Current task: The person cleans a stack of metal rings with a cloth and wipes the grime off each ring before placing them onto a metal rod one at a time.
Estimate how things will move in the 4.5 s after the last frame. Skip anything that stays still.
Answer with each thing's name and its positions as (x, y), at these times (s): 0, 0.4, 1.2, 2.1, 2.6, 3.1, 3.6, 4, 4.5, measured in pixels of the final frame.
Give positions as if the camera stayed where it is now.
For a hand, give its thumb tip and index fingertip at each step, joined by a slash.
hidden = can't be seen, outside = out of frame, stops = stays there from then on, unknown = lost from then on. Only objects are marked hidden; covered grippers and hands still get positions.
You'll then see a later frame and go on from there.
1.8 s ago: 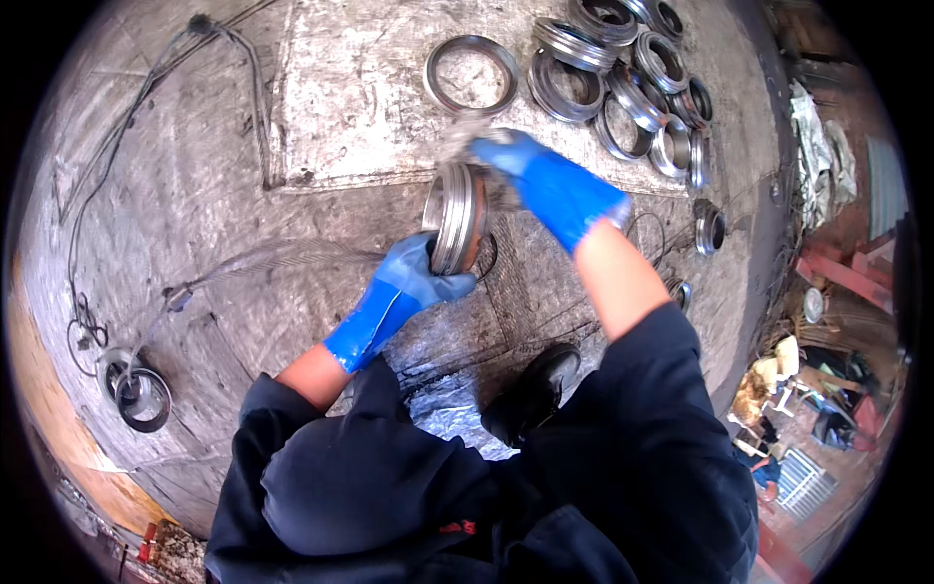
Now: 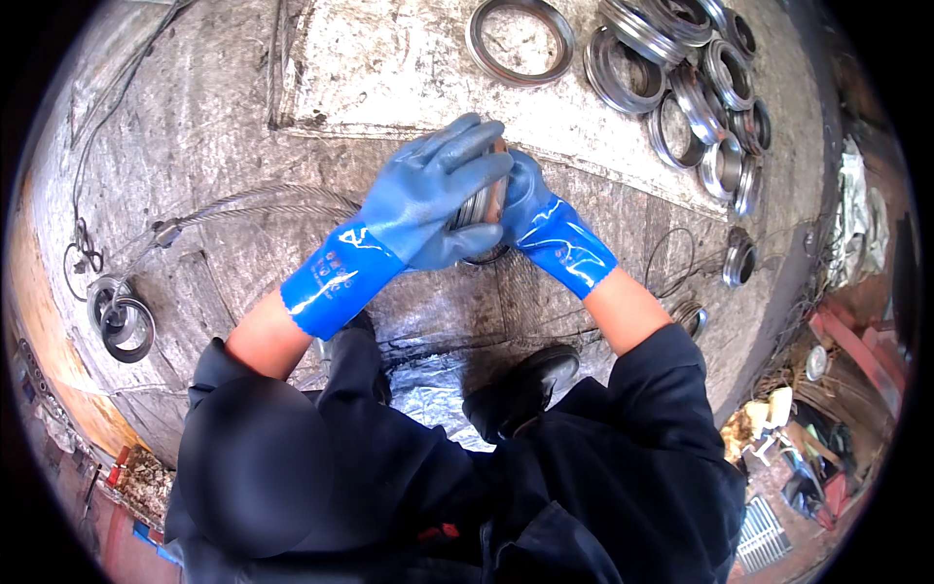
grooved steel ring with rusty edge: (482, 201) (477, 206) (478, 187) (249, 235) (246, 213) (120, 365) (123, 308) (93, 318) (93, 318)
narrow grooved steel ring: (521, 39) (521, 39) (521, 39) (521, 39) (521, 39) (521, 39) (521, 39) (521, 39) (466, 105)
steel wire cable with clamp: (226, 206) (226, 206) (226, 206) (188, 242) (193, 223) (214, 245) (225, 226) (233, 200) (233, 200)
left hand: (491, 224)/(508, 162) (490, 229)/(508, 158) (247, 221)/(245, 193) (248, 224)/(251, 204) (338, 201)/(294, 168) (172, 259)/(186, 236) (81, 300)/(82, 292) (321, 156)/(331, 135) (432, 93)/(464, 95)
right hand: (464, 198)/(455, 168) (471, 201)/(453, 190) (533, 222)/(540, 197) (295, 270)/(307, 236) (373, 228)/(377, 206) (415, 211)/(416, 191) (404, 198)/(401, 186) (481, 94)/(499, 66) (463, 153)/(456, 133)

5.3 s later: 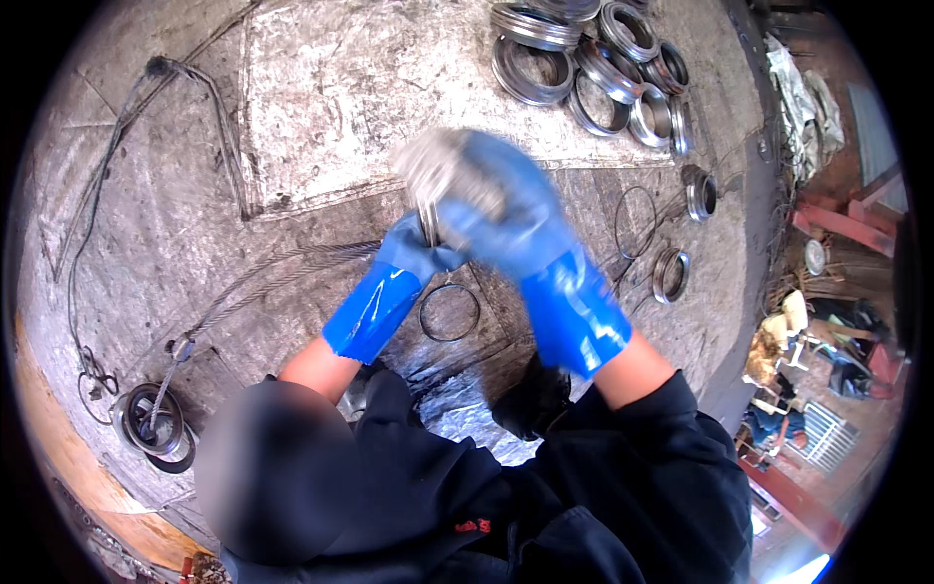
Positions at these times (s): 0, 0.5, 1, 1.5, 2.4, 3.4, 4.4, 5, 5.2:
narrow grooved steel ring: (429, 216) (458, 202) (444, 222) (429, 244) (452, 212) (443, 227) (439, 225) (444, 255) (442, 237)
dirty gray cleaning cloth: (442, 168) (466, 148) (405, 226) (431, 173) (420, 167) (438, 156) (392, 170) (389, 213) (415, 171)
left hand: (447, 221)/(463, 221) (482, 254)/(480, 241) (434, 214)/(460, 210) (440, 277)/(454, 269) (449, 199)/(465, 204) (466, 278)/(469, 267) (446, 237)/(461, 241) (446, 246)/(458, 253) (466, 284)/(471, 278)
right hand: (437, 226)/(446, 143) (440, 149)/(439, 129) (420, 242)/(438, 188) (416, 167)/(415, 157) (425, 152)/(444, 130) (416, 150)/(438, 149) (418, 143)/(437, 133) (414, 213)/(417, 171) (417, 158)/(442, 129)

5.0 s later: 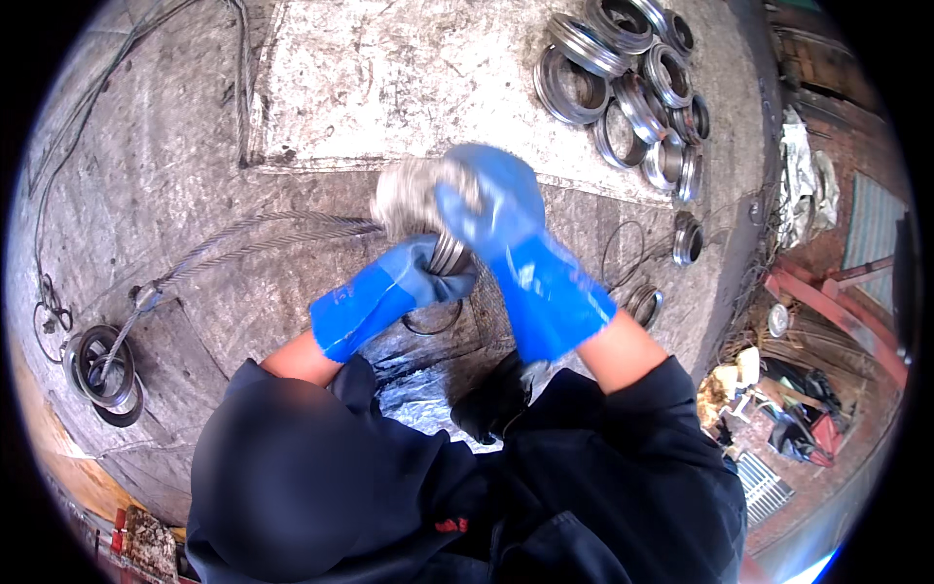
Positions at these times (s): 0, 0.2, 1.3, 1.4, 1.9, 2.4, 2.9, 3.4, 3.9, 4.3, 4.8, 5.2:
narrow grooved steel ring: (451, 248) (453, 230) (466, 216) (462, 216) (457, 215) (397, 231) (198, 334) (103, 369) (112, 362) (114, 380) stops
thick grooved steel ring: (587, 45) (587, 45) (587, 45) (587, 45) (587, 45) (587, 45) (587, 45) (587, 45) (587, 45) (602, 49) (451, 127) (432, 203)
dirty gray cleaning cloth: (416, 194) (440, 156) (462, 153) (468, 151) (573, 191) stops
steel wire cable with clamp: (216, 245) (216, 245) (216, 245) (216, 245) (216, 245) (198, 250) (165, 367) (246, 295) (219, 274) stops
left hand: (452, 238)/(463, 248) (463, 280)/(469, 275) (467, 244)/(478, 247) (458, 265)/(463, 263) (456, 234)/(464, 226) (420, 260)/(416, 254) (243, 311)/(242, 310) (109, 382)/(110, 379) (87, 381)/(85, 385) (140, 251)/(120, 224) (411, 110)/(432, 124) (447, 207)/(451, 179)
right hand: (437, 200)/(448, 157) (446, 142)/(473, 120) (468, 141)/(486, 132) (463, 136)/(478, 134) (525, 201)/(523, 193) (386, 224)/(380, 215) (428, 259)/(420, 240) (414, 250)/(408, 236) (455, 175)/(454, 161) (601, 67)/(602, 59) (434, 172)/(447, 153) (574, 168)/(604, 160)

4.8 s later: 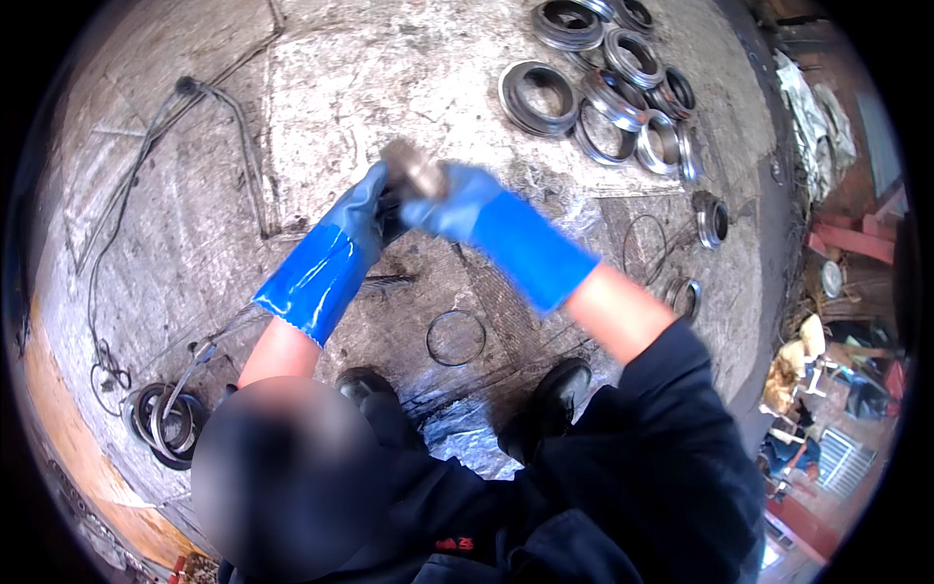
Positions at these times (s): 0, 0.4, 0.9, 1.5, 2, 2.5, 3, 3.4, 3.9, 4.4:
thick grooved steel ring: (413, 175) (417, 245) (415, 230) (422, 240) (422, 218) (427, 267) (433, 230) (434, 238) (422, 234) (441, 289)
dirty gray cleaning cloth: (562, 207) (562, 207) (528, 155) (442, 187) (411, 296) (438, 200) (495, 188) (451, 179) (422, 251) (441, 211)
left hand: (378, 169)/(406, 177) (434, 246)/(438, 220) (432, 245)/(442, 233) (420, 237)/(435, 231) (428, 261)/(444, 250) (444, 288)/(453, 278) (445, 242)/(454, 233) (459, 261)/(461, 249) (430, 240)/(445, 228) (455, 254)/(468, 258)
right hand: (410, 218)/(425, 198) (557, 180)/(588, 163) (550, 154)/(557, 137) (396, 182)/(428, 164) (415, 275)/(408, 236) (405, 201)/(434, 184) (489, 212)/(486, 173) (414, 178)/(439, 168) (427, 264)/(419, 229) (443, 209)/(445, 202)

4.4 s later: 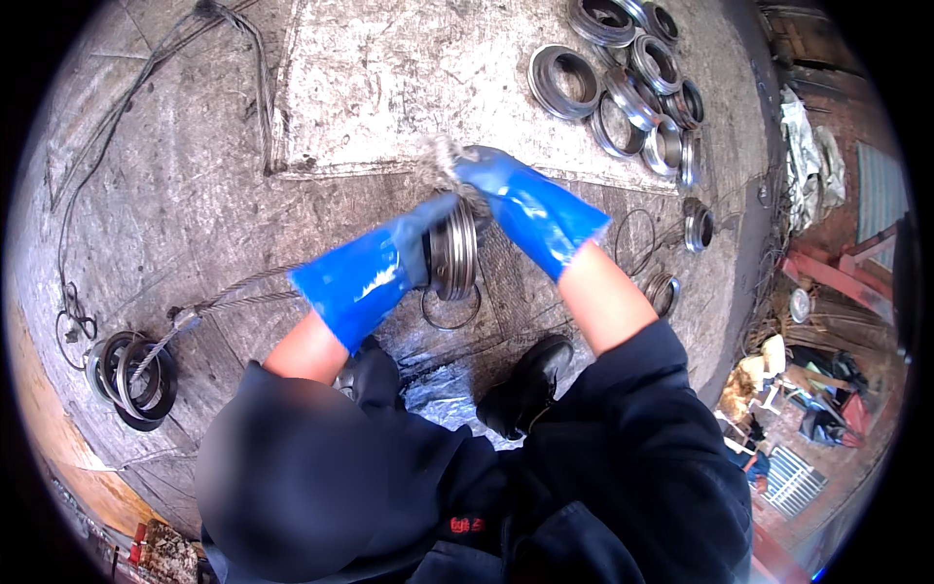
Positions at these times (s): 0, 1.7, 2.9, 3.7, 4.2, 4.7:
thick grooved steel ring: (452, 245) (437, 219) (449, 206) (445, 250) (426, 292) (418, 285)
dirty gray cleaning cloth: (457, 168) (447, 147) (499, 163) (525, 220) stops
steel wire cable with clamp: (241, 293) (241, 293) (241, 293) (242, 287) (236, 281) (221, 274)
left hand: (469, 212)/(479, 219) (444, 219)/(463, 226) (441, 220)/(458, 226) (446, 274)/(432, 246) (431, 304)/(440, 277) (435, 290)/(432, 268)
right hand: (461, 166)/(460, 161) (431, 145)/(458, 132) (487, 142)/(490, 139) (473, 285)/(472, 278) (421, 298)/(424, 296) (412, 292)/(406, 275)

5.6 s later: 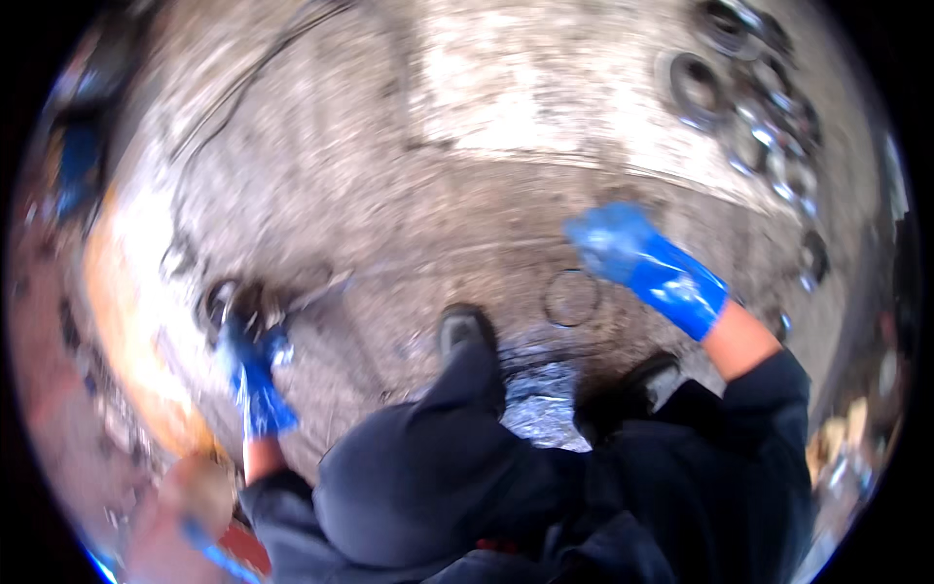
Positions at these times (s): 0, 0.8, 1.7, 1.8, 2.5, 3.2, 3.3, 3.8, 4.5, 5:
thick grooved steel ring: (251, 318) (268, 333) (250, 324) (275, 320) (631, 392) stops
thin tarnished steel ring: hidden hidden hidden hidden (777, 338) (762, 252) (725, 232) (651, 204) (713, 227) (718, 229)
dirty gray cleaning cloth: (640, 226) (640, 226) (640, 226) (640, 226) (640, 226) (624, 215) (621, 213) (610, 206) (695, 255) (713, 196)
steel wire cable with clamp: (394, 264) (379, 281) (387, 237) stops
left hand: (256, 326)/(228, 309) (338, 324)/(321, 289) (263, 321)/(242, 299) (262, 305)/(244, 283) outside (725, 172)/(715, 205) (689, 153)/(693, 182) (634, 191)/(626, 192) (689, 258)/(685, 242) (684, 226)/(677, 221)
right hand: (580, 250)/(574, 242) (570, 260)/(564, 248) (579, 226)/(580, 209) (669, 206)/(670, 187) (737, 333)/(745, 333) (720, 287)/(710, 266) (701, 282)/(686, 253) (600, 231)/(590, 192) (702, 260)/(731, 234) (742, 217)/(738, 188)

